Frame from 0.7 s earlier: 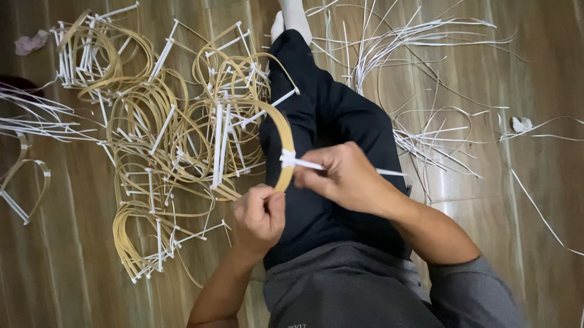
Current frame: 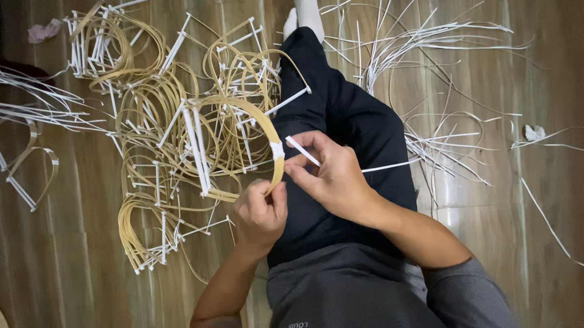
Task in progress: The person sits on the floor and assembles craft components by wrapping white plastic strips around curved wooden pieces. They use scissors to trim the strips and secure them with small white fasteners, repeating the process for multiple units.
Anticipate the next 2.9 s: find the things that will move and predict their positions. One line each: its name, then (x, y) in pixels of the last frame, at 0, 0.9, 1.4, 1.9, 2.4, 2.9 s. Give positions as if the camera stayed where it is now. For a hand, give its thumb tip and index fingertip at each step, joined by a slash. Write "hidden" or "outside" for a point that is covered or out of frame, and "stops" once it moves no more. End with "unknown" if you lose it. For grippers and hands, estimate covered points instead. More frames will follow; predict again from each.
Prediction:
bundle of curved wooden pieces with white binding: (274, 146) (268, 147) (279, 152) (281, 151) (287, 151) (292, 154)
long white plastic strip: (310, 159) (282, 201) (277, 190) stops
left hand: (281, 181)/(268, 183) (253, 186)/(254, 187) (262, 186)/(261, 189) (261, 186)/(263, 191) (261, 187)/(266, 194) (258, 187)/(270, 195)
right hand: (288, 167)/(292, 143) (289, 205)/(306, 223) (281, 197)/(299, 208) (287, 194)/(291, 197) stops

